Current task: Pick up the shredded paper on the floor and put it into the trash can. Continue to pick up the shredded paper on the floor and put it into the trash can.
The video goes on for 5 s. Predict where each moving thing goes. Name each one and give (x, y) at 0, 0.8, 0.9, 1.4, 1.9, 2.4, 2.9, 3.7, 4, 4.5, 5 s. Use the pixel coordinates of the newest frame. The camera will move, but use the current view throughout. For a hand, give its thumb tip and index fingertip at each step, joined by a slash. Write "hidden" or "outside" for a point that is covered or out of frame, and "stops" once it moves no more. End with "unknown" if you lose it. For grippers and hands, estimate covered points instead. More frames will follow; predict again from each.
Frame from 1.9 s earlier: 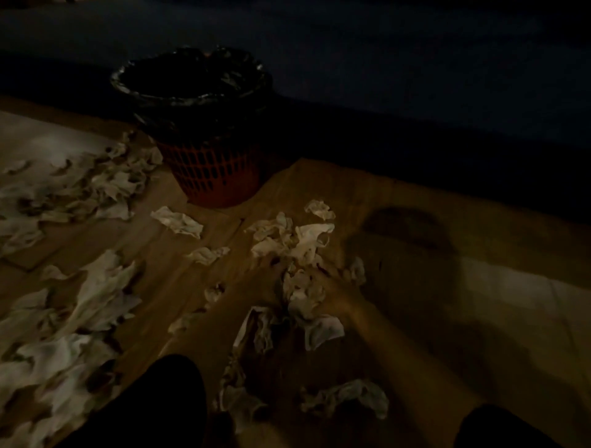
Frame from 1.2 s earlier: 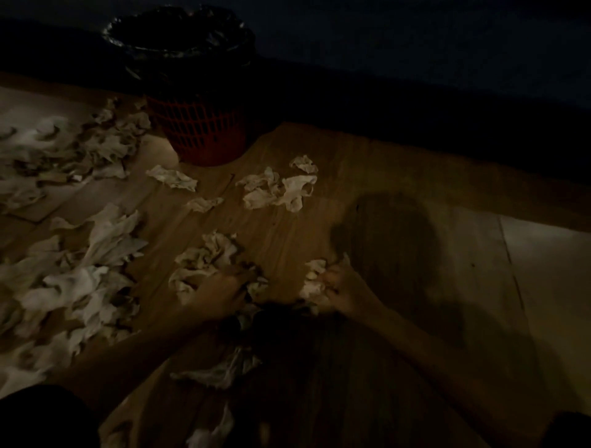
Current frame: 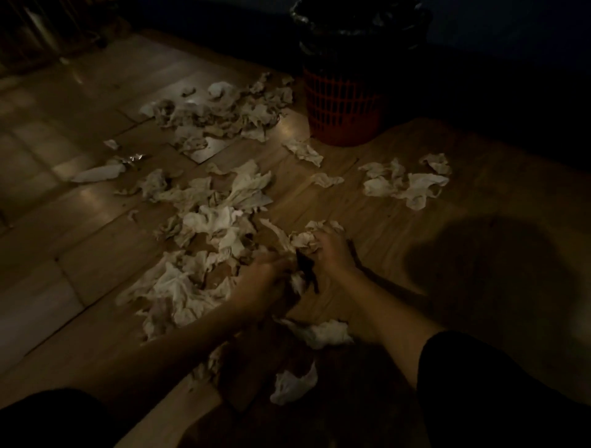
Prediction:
crumpled tissue wad: (312, 236) (278, 299) (270, 336) (259, 319) (262, 238) (221, 232) (222, 230) outside outside hidden hidden
bunch of shredded tissue: (286, 272) (211, 293) (211, 295) (193, 288) (165, 283) (175, 292) (187, 246) (288, 24) outside hidden hidden
left hand: (279, 278)/(293, 265) (221, 308)/(234, 287) (232, 340)/(230, 296) (200, 313)/(219, 299) (174, 311)/(160, 274) (172, 347)/(180, 298) (177, 239)/(184, 230) (285, 7)/(285, 2) outside outside (387, 188)/(397, 160)
right hand: (317, 244)/(313, 233) (292, 310)/(289, 309) (284, 343)/(276, 337) (273, 323)/(265, 316) (274, 240)/(267, 223) (225, 257)/(206, 240) (232, 229)/(222, 215) outside outside (403, 5)/(394, 1) (410, 174)/(417, 159)

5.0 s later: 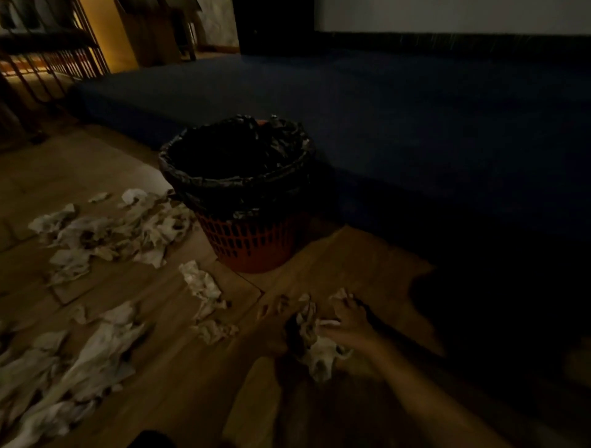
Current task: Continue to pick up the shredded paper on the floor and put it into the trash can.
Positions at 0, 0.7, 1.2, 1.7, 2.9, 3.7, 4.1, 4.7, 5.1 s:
cluster of torn white tissues: (319, 342) (237, 312) (188, 312) (190, 328) (183, 208) hidden hidden hidden hidden
long crumpled white tissue: (97, 360) (97, 360) (123, 344) (81, 390) (136, 189) (215, 168) hidden hidden hidden
left hand: (288, 343)/(302, 302) (188, 333)/(187, 328) (106, 376)/(107, 351) (70, 424)/(66, 392) (130, 203)/(129, 185) (188, 167)/(198, 156) (150, 341)/(155, 323) outside outside
right hand: (312, 328)/(328, 298) (246, 296)/(241, 287) (194, 316)/(187, 305) (203, 347)/(197, 334) (198, 211)/(180, 198) (244, 155)/(237, 149) (212, 371)/(199, 359) outside outside

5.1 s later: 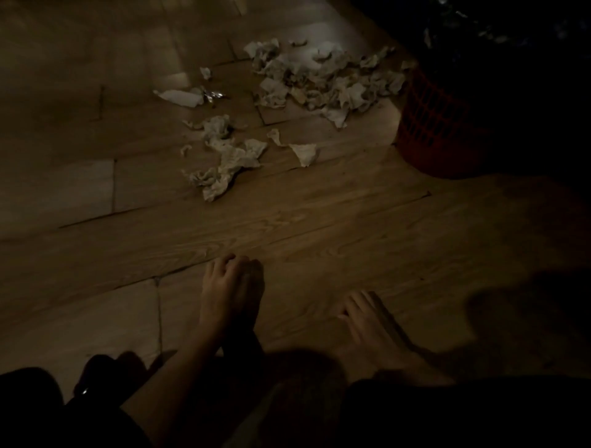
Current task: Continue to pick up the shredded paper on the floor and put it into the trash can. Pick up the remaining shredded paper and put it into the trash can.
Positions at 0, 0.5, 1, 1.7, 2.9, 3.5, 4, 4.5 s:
beige tissue shreds: (224, 159) (224, 159) (224, 159) (224, 159) (223, 151) (197, 144) (205, 133) outside
left hand: (248, 275)/(242, 264) (213, 267)/(210, 268) (419, 17)/(416, 20) (345, 39)/(354, 26) (215, 135)/(226, 125) (177, 137)/(177, 139) (180, 123)/(184, 123) outside
right hand: (340, 313)/(345, 318) (270, 243)/(271, 247) (457, 21)/(457, 25) outside/(407, 5) (219, 161)/(226, 151) (206, 141)/(199, 135) (216, 127)/(211, 128) outside

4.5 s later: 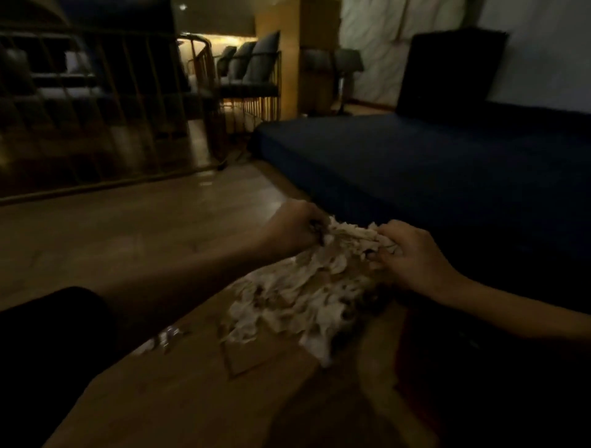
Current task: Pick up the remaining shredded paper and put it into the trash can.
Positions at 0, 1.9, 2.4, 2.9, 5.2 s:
clump of stained tissue: (328, 314) (332, 294) (312, 353) (334, 296) (430, 292)
right hand: (369, 252)/(373, 245) (344, 295)/(342, 297) (315, 373)/(313, 365) (343, 290)/(342, 288) (391, 237)/(386, 236)

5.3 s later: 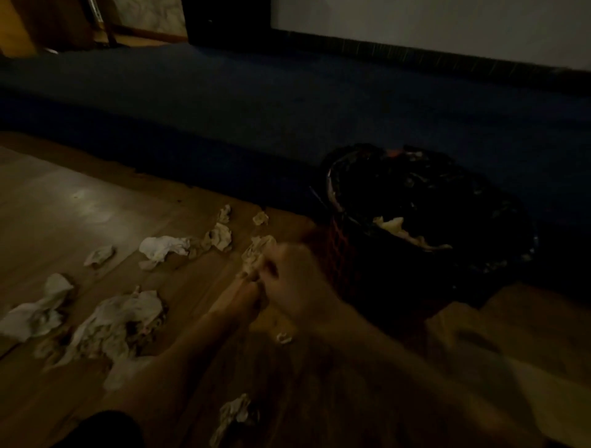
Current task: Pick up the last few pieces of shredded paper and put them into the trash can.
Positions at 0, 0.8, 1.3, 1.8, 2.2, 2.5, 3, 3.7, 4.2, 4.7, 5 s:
crumpled beige tissue clump: (115, 325) (115, 325) (115, 325) (115, 325) (115, 325) (107, 332) (121, 335) (137, 353) (117, 406) outside outside
right hand: (269, 257)/(268, 258) (297, 323)/(290, 324) (279, 340)/(280, 346) (144, 365)/(141, 363) (153, 391)/(160, 391) (112, 315)/(113, 307) (141, 320)/(130, 319) (153, 341)/(131, 334) (128, 440)/(101, 437) (1, 422)/outside outside

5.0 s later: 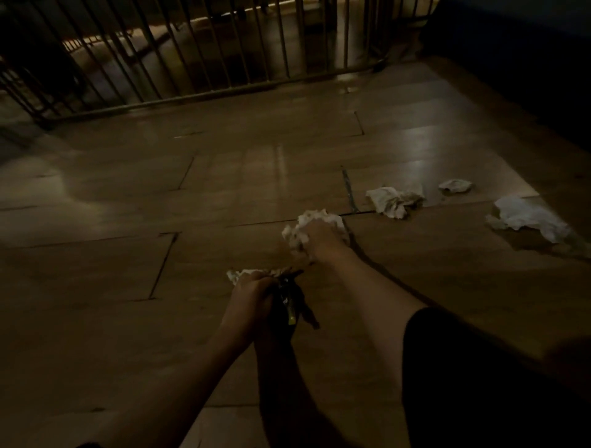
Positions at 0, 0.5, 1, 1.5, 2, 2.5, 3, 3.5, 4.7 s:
crumpled beige tissue clump: (312, 229) (357, 237) outside hidden hidden hidden hidden hidden hidden
flat white tissue piece: (251, 276) (294, 218) outside hidden hidden hidden hidden hidden hidden
shiny foil wrapper: (289, 300) (310, 240) outside hidden hidden hidden hidden hidden hidden
twisted white and beige tissue: (531, 217) (531, 217) (531, 217) (531, 217) (531, 217) (531, 217) (513, 219) (519, 223) (385, 210)
crumpled beige tissue: outside outside outside outside outside outside outside outside (472, 212)
crumpled white tissue: (394, 200) (394, 200) (394, 200) (394, 200) (394, 200) (394, 200) (394, 200) hidden (455, 218)
left hand: (272, 292)/(280, 286) (304, 231)/(310, 232) outside unknown
right hand: (306, 242)/(301, 226) (373, 247)/(360, 233) outside unknown

